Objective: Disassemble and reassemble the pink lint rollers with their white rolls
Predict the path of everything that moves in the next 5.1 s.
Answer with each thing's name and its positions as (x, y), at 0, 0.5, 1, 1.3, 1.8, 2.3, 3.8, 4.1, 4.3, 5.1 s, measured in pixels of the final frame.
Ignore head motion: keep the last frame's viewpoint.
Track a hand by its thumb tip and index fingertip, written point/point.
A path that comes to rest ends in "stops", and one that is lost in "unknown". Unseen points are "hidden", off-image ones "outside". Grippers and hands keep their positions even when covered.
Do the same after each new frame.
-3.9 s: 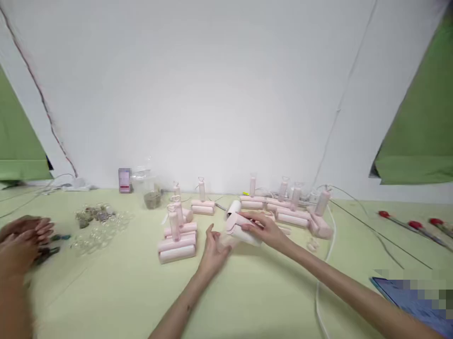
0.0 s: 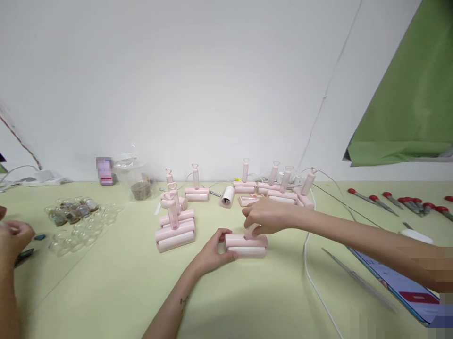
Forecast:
pink lint roller head with white roll: (246, 246) (245, 246) (246, 245) (253, 249) (253, 249) (253, 249) (253, 249) (253, 249) (253, 249) (258, 248)
translucent pink roller cover: (247, 255) (246, 255) (248, 255) (254, 257) (254, 257) (254, 257) (254, 257) (254, 257) (254, 257) (259, 255)
translucent pink roller handle: (251, 231) (243, 233) (247, 225) (247, 225) (249, 221) (249, 222) (250, 223) (251, 223) (252, 229) (253, 229)
pink handle cap with loop: (304, 219) (304, 219) (304, 219) (298, 220) (261, 200) (255, 203) (260, 203) (256, 205) (255, 208) (257, 209)
left hand: (236, 255)/(233, 235) (238, 258)/(231, 240) (235, 260)/(227, 232) (263, 223)/(249, 206) (264, 220)/(253, 226) (261, 226)/(252, 225) unknown
right hand: (251, 234)/(254, 233) (246, 235)/(252, 233) (259, 199)/(261, 201) (289, 219)/(290, 218) (252, 202)/(253, 210) (251, 207)/(254, 215) (245, 203)/(232, 225) (241, 209)/(232, 224) (242, 212)/(229, 220) (255, 198)/(234, 205)

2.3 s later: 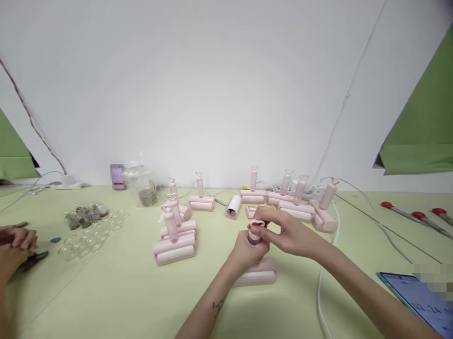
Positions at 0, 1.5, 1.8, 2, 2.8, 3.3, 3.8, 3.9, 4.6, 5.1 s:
pink lint roller head with white roll: (256, 272) (256, 272) (256, 272) (256, 272) (263, 277) (258, 284) (236, 284) (236, 284) (228, 237) (210, 218)
translucent pink roller cover: (256, 282) (256, 282) (256, 282) (256, 282) (264, 286) (259, 294) (245, 274) (242, 269) (227, 248) (208, 224)
translucent pink roller handle: (254, 241) (253, 245) (255, 246) (256, 252) (257, 252) (259, 259) (247, 239) (244, 234) (232, 212) (209, 199)
pink handle cap with loop: (256, 227) (263, 227) (258, 229) (257, 231) (259, 234) (262, 235) (266, 244) (263, 243) (238, 188) (208, 185)
right hand: (254, 228)/(258, 237) (248, 222)/(233, 247) (242, 229)/(232, 245) (243, 232)/(229, 239) (258, 218)/(235, 222) (245, 242)/(230, 239) (249, 254)/(239, 262) (245, 253)/(239, 262) (229, 194)/(228, 198) (221, 195)/(222, 189)

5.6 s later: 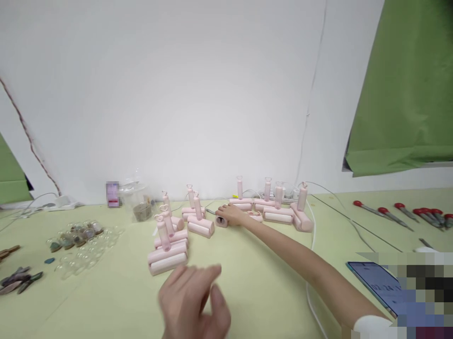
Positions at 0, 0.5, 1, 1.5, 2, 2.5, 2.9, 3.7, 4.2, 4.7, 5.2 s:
white lint roll: (222, 218) (246, 235) (254, 252) (259, 256) (256, 255) (254, 257) (263, 262) (258, 258) (255, 261) (245, 249) (245, 251)
translucent pink roller cover: (221, 225) (243, 231) (249, 234) (250, 236) (239, 233) (223, 233) (219, 235) stops
left hand: (216, 272)/(222, 262) (243, 240)/(235, 226) (244, 239)/(238, 231) (243, 242)/(239, 230) (230, 234)/(229, 232) (224, 237)/(206, 231) (236, 262)/(236, 249) (233, 241)/(249, 248) (235, 246)/(247, 248) (235, 243)/(237, 243) (235, 244)/(239, 245)
right hand: (222, 223)/(217, 216) (252, 231)/(246, 232) (268, 233)/(247, 239) (263, 240)/(246, 242) (261, 243)/(257, 244) (259, 246)/(258, 246) (263, 248)/(264, 244) (268, 241)/(265, 245) (268, 243)/(262, 248) (262, 239)/(254, 232) (261, 245)/(252, 232)

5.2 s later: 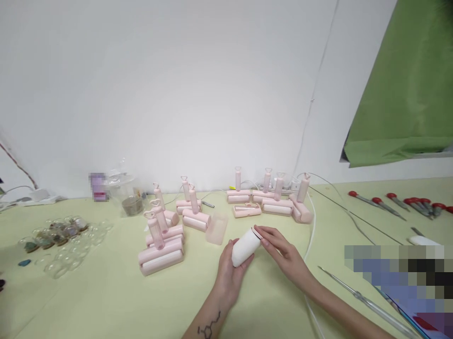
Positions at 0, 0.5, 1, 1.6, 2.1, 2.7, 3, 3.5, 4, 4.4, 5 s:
white lint roll: (246, 247) (246, 245) (237, 269) (225, 265) (227, 268) (256, 276) (258, 272) (256, 263) (264, 280) (260, 273) (223, 261)
pink roller frame: (247, 211) (247, 211) (247, 211) (250, 219) (268, 267) (270, 279) (269, 276) (264, 276) (269, 296) (268, 284) (236, 255)
round pink roll end plug: (237, 263) (238, 265) (245, 291) (235, 273) (238, 278) hidden hidden hidden hidden hidden hidden
right hand: (264, 241)/(253, 227) (255, 265)/(255, 226) (251, 284)/(242, 228) (245, 229)/(243, 227) (251, 235)/(251, 242) (266, 242)/(260, 250) (262, 241)/(254, 244) (271, 272)/(264, 264) (274, 282)/(268, 281) (273, 265)/(271, 261) (235, 240)/(230, 236)

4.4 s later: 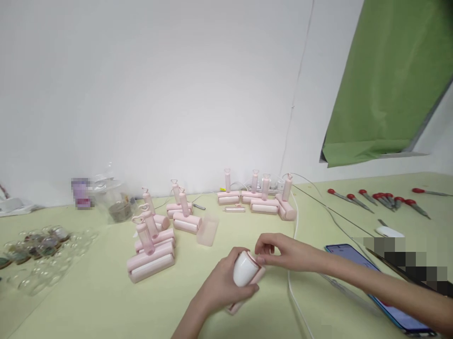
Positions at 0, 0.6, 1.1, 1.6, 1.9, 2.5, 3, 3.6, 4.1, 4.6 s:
white lint roll: (245, 269) (215, 257) (238, 246) (230, 264) (229, 269) (234, 277) stops
translucent pink roller cover: (207, 232) (207, 232) (209, 237) (235, 268) (233, 274) (234, 283) stops
pink roller frame: (253, 280) (225, 254) (240, 232) (228, 252) (227, 258) (235, 265) stops
translucent pink roller handle: (236, 209) (236, 209) (236, 209) (236, 209) (236, 209) (234, 214) (235, 245) (231, 248) stops
left hand: (255, 288)/(249, 256) (216, 234)/(212, 227) (216, 248)/(205, 227) (223, 272)/(224, 246) (220, 274)/(224, 242) (225, 269)/(219, 242) (226, 271)/(223, 247) (223, 279)/(222, 254) (236, 258)/(219, 216) (254, 243)/(237, 250)
right hand: (259, 262)/(258, 259) (224, 241)/(220, 238) (249, 234)/(246, 223) (238, 247)/(233, 240) (236, 251)/(232, 245) (231, 221)/(229, 218) (239, 249)/(241, 247) (219, 234)/(226, 231) (233, 213)/(233, 208) (232, 210)/(232, 204)

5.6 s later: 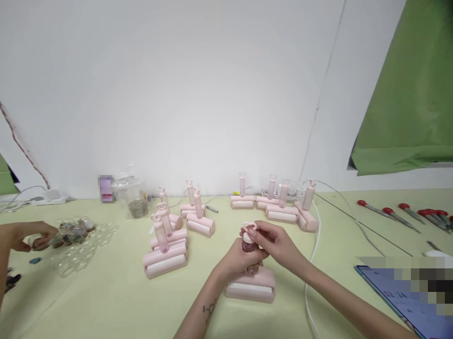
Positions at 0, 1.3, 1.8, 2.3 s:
pink handle cap with loop: (248, 231) (250, 233) (249, 246) (251, 239)
left hand: (268, 251)/(260, 252) (266, 262)/(262, 272) unknown
right hand: (249, 232)/(246, 239) (233, 239)/(215, 236) (241, 256)/(236, 258) (237, 239)/(229, 241)

